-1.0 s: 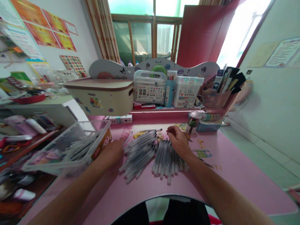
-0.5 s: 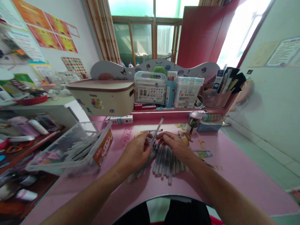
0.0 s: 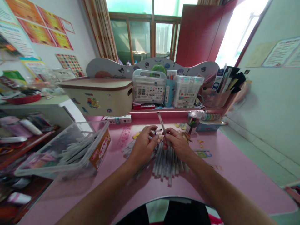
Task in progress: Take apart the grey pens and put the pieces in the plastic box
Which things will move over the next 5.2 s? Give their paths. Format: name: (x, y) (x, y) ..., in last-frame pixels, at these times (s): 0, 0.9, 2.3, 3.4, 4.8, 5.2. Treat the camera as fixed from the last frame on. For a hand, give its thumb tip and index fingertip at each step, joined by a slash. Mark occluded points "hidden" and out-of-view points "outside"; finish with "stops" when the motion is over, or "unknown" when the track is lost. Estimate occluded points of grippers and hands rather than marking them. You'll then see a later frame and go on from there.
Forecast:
grey translucent pen: (163, 128) (151, 135) (150, 134) (149, 137) (146, 134) (147, 134)
left hand: (159, 136)/(159, 129) (157, 135)/(155, 136) (155, 134)/(153, 135) (156, 140)/(158, 134) stops
right hand: (164, 136)/(163, 136) (156, 143)/(156, 149) (156, 142)/(153, 146) (165, 134)/(167, 143) (163, 134)/(163, 141) (163, 134)/(163, 142)

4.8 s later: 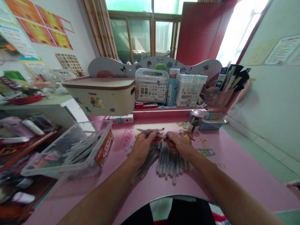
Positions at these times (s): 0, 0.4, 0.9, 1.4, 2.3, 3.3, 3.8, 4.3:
grey translucent pen: (150, 133) (150, 133) (146, 132) (147, 132) (149, 139) (162, 154) (101, 104) (91, 127)
thin black pen refill: hidden hidden (162, 137) (160, 137) (160, 136) (164, 138) (89, 111) hidden
left hand: (158, 131)/(160, 133) (158, 131)/(160, 133) (153, 128)/(154, 131) (152, 128)/(154, 132) (150, 132)/(153, 135) (160, 140)/(162, 138) (114, 109)/(118, 108) (94, 131)/(95, 132)
right hand: (166, 133)/(166, 140) (166, 133)/(166, 141) (168, 140)/(169, 137) (164, 139)/(166, 143) (167, 142)/(163, 139) (168, 140)/(162, 136) (170, 136)/(167, 133) (171, 136)/(167, 134)

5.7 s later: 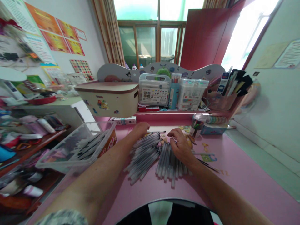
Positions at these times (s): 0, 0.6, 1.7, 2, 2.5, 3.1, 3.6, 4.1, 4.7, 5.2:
grey translucent pen: hidden (153, 125) (162, 135) (158, 134) (155, 133) (156, 133) (152, 130) (153, 133) (153, 143) (154, 133)
left hand: (151, 129)/(150, 126) (149, 131)/(149, 129) (166, 136)/(165, 133) (163, 136)/(162, 136) (162, 135)/(160, 134) (162, 136)/(161, 136) (158, 131)/(156, 131) (157, 131)/(156, 131) (161, 139)/(163, 138) (157, 130)/(160, 132)
right hand: (172, 139)/(168, 137) (171, 137)/(168, 138) (170, 149)/(165, 147) (165, 143)/(163, 147) (163, 141)/(161, 146) (162, 141)/(162, 148) (164, 138)/(165, 145) (165, 137)/(163, 145) (170, 133)/(174, 145) (169, 138)/(170, 136)

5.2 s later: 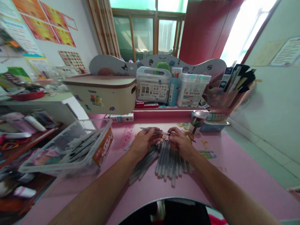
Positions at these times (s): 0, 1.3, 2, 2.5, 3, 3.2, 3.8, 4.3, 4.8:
grey translucent pen: (153, 131) (152, 132) (150, 129) (147, 129) (148, 131) (149, 136) (161, 152) (161, 151) (112, 116)
thin black pen refill: hidden hidden hidden (160, 137) (159, 130) (160, 136) hidden hidden (105, 120)
left hand: (156, 128)/(159, 130) (156, 128)/(159, 131) (153, 126)/(156, 129) (148, 124)/(152, 128) (155, 127)/(153, 127) (151, 129)/(154, 134) (160, 139)/(164, 137) (160, 138)/(163, 138) (121, 118)/(123, 117)
right hand: (169, 136)/(170, 134) (169, 133)/(168, 136) (169, 134)/(171, 138) (167, 138)/(166, 142) (166, 135)/(167, 138) (165, 139)/(164, 138) (163, 142)/(158, 142) (171, 134)/(166, 135) (170, 135)/(167, 136)

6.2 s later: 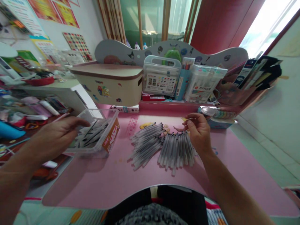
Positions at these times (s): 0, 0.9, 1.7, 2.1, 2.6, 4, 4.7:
grey translucent pen: hidden hidden (161, 132) (153, 146) (155, 130) (156, 131) (157, 134)
left hand: (81, 126)/(88, 123) (132, 151)/(132, 151) (164, 126)/(164, 129) (166, 131)/(164, 127) (163, 132)/(164, 133) (163, 135)/(164, 136) (165, 139)/(164, 140)
right hand: (188, 121)/(188, 118) (175, 129)/(172, 127) (168, 138)/(168, 138) (168, 136)/(164, 128) (166, 137)/(162, 138) (163, 139)/(158, 143) (164, 141)/(163, 147)

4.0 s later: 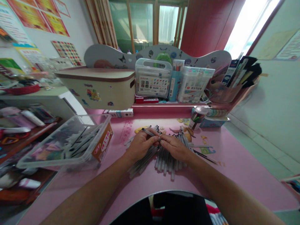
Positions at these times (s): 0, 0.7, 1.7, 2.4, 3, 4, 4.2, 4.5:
left hand: (159, 137)/(160, 138) (161, 141)/(160, 142) (159, 135)/(159, 137) (159, 135)/(159, 138) (157, 132)/(156, 133) (158, 137)/(161, 133) (156, 132)/(160, 132) (155, 129)/(158, 130)
right hand: (159, 142)/(155, 146) (160, 143)/(160, 150) (158, 139)/(157, 147) (158, 139)/(157, 146) (158, 140)/(157, 144) (167, 127)/(170, 139) (167, 128)/(170, 140) (166, 131)/(166, 134)

